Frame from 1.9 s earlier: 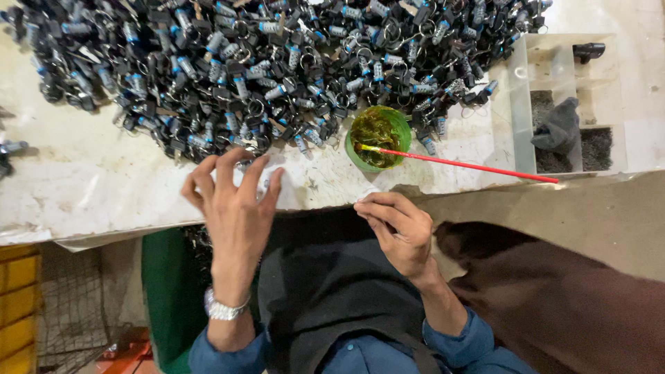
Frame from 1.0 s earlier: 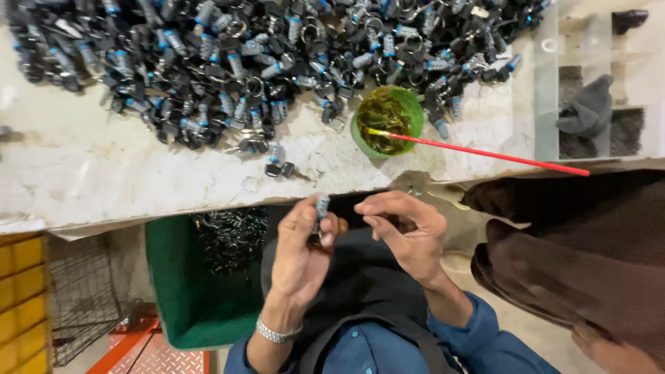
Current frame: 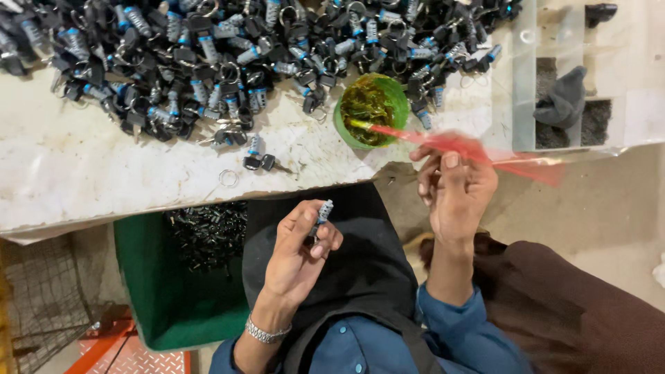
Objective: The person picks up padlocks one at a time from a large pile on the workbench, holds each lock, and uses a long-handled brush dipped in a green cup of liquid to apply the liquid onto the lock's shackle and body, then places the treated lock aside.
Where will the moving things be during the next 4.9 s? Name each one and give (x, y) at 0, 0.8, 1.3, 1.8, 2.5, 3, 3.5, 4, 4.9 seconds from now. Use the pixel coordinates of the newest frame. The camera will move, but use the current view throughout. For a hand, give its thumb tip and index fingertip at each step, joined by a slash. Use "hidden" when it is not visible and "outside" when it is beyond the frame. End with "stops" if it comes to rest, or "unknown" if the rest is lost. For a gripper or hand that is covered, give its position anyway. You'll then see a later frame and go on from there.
red long-handled brush: (453, 150) (436, 187) (463, 147) (463, 147) (463, 147) (463, 147) (441, 176) (432, 191) (457, 142)
grey and blue lock cylinder with keys: (255, 152) (255, 152) (255, 152) (247, 190) (336, 212) (328, 211) (321, 194) (327, 197) hidden
left hand: (308, 211)/(326, 208) (304, 209)/(323, 202) (243, 181)/(230, 173) (252, 195)/(232, 183) (336, 226)/(324, 212) (330, 222)/(317, 210) (325, 205)/(311, 187) (331, 210)/(316, 195) (225, 159)/(210, 150)
right hand: (455, 155)/(452, 138) (460, 181)/(439, 184) (408, 153)/(401, 159) (325, 194)/(321, 163) (348, 212)/(351, 203) (412, 165)/(412, 157) (464, 173)/(441, 170) (457, 180)/(439, 181) (312, 214)/(304, 192)

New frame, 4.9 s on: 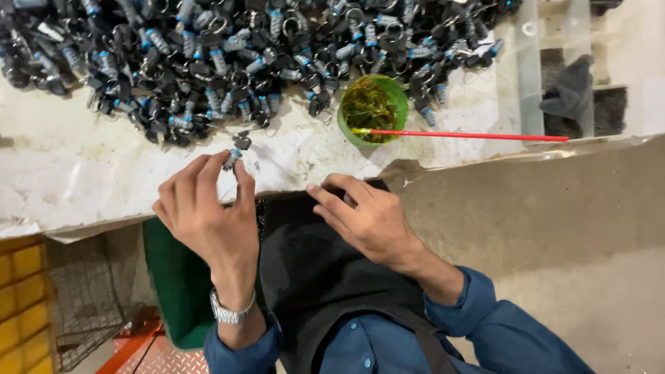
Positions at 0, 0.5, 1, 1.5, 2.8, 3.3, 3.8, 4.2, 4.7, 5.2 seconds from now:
grey and blue lock cylinder with keys: (236, 153) (289, 210) (307, 198) (332, 206) hidden hidden hidden hidden hidden hidden
grey and blue lock cylinder with keys: hidden hidden hidden hidden hidden hidden hidden hidden (221, 116) (295, 180)
left hand: (237, 162)/(223, 153) (273, 208)/(296, 192) (307, 211)/(300, 188) (334, 220)/(320, 200) (410, 361)/(453, 343) unknown
right hand: (322, 212)/(312, 191) (335, 179)/(330, 172) (333, 167)/(332, 163) (346, 199)/(347, 192) (408, 171)/(406, 179) (409, 194)/(406, 201) (381, 194)/(379, 196) (374, 194)/(373, 188) (347, 206)/(344, 202) (357, 197)/(352, 191)

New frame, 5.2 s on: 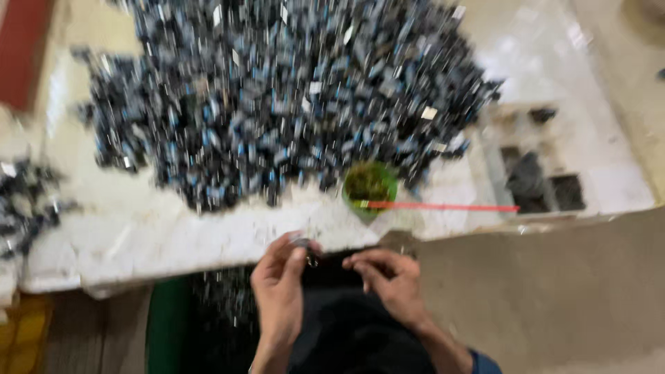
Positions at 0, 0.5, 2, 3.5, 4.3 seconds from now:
red long-handled brush: (436, 207) (436, 207) (423, 243) (439, 208) (439, 208)
grey and blue lock cylinder with keys: (304, 246) (349, 281) (334, 258) hidden hidden
grey and blue lock cylinder with keys: hidden hidden hidden (275, 223) (357, 266)
left hand: (303, 251)/(302, 234) (336, 281)/(353, 290) (337, 267)/(326, 249) (282, 229)/(273, 218) (352, 275)/(345, 262)
right hand: (360, 265)/(355, 259) (361, 276)/(364, 269) (453, 240)/(440, 241) (354, 264)/(348, 256) (367, 272)/(370, 264)

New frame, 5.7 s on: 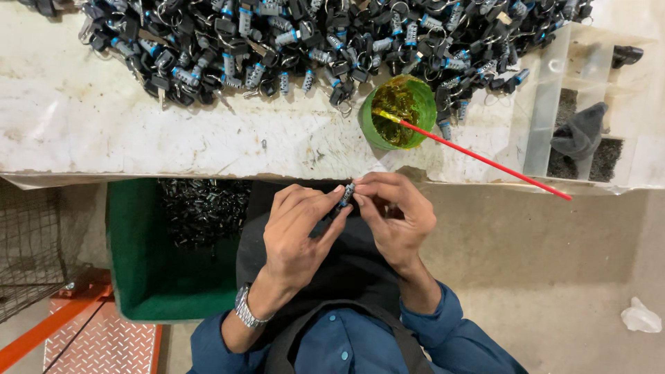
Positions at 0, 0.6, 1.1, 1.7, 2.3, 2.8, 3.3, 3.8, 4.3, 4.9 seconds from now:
red long-handled brush: (473, 155) (469, 170) (502, 181) (464, 194) (470, 156) stops
grey and blue lock cylinder with keys: (346, 195) (341, 196) (331, 188) (334, 189) hidden hidden hidden hidden hidden hidden
grey and blue lock cylinder: (284, 83) (284, 83) (284, 83) (284, 83) (284, 83) (262, 113) (277, 176) (313, 175) (324, 183) hidden
left hand: (346, 208)/(340, 188) (342, 207)/(333, 189) (333, 199)/(323, 180) (339, 201)/(326, 180) (295, 139)/(286, 121) (264, 124)/(251, 114) (277, 182)/(265, 171) (314, 182)/(303, 173) (325, 192)/(316, 180) (50, 72)/outside
right hand: (358, 193)/(364, 187) (471, 166)/(461, 153) (510, 178)/(485, 170) (479, 195)/(456, 192) (435, 157)/(434, 150) (326, 192)/(328, 161) (342, 163)/(340, 154) (342, 155)/(343, 149) (346, 154)/(351, 145) (347, 159)/(352, 151)

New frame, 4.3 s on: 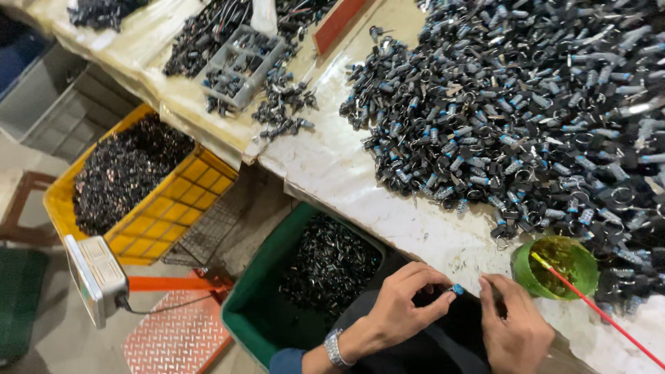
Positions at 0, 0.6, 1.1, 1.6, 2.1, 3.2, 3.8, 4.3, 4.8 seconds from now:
left hand: (452, 299)/(449, 284) (343, 148)/(311, 122) (462, 313)/(487, 295) (466, 312)/(471, 303) (474, 319)/(483, 307) (484, 317)/(477, 314) (468, 276)/(471, 263) (446, 217)/(436, 210) (430, 216)/(433, 198)
right hand: (484, 283)/(492, 278) (481, 289)/(489, 285) (494, 314)/(495, 303) (484, 315)/(488, 303) (494, 319)/(496, 311) (485, 325)/(495, 319) (515, 337)/(507, 334) (485, 334)/(493, 327) (480, 325)/(485, 317)

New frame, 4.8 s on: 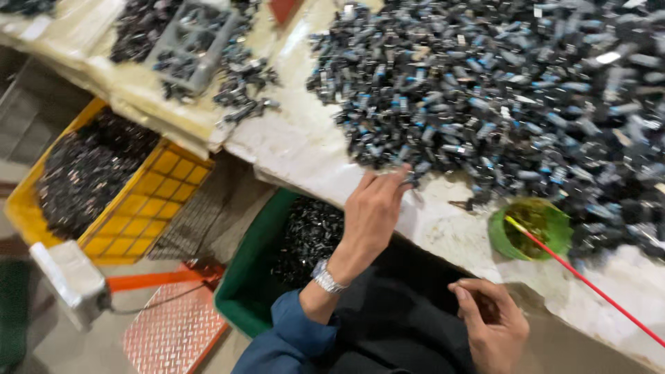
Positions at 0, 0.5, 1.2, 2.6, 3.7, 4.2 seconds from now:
red long-handled brush: (592, 287) (592, 287) (592, 287) (568, 322) (592, 297) (592, 297)
grey and blue lock cylinder with keys: (410, 178) (418, 221) (446, 288) (450, 265) hidden hidden
grey and blue lock cylinder with keys: hidden hidden (421, 168) (421, 168) (418, 181) (408, 193)
left hand: (407, 189)/(408, 170) (415, 227)/(430, 210) (443, 297)/(443, 276) (446, 276)/(444, 253) (404, 198)/(410, 180) (414, 201)/(407, 190)
right hand: (462, 290)/(466, 282) (465, 288)/(466, 281) (463, 301)/(468, 294) (624, 360)/(589, 342) (431, 271)/(452, 238) (465, 289)/(466, 279)

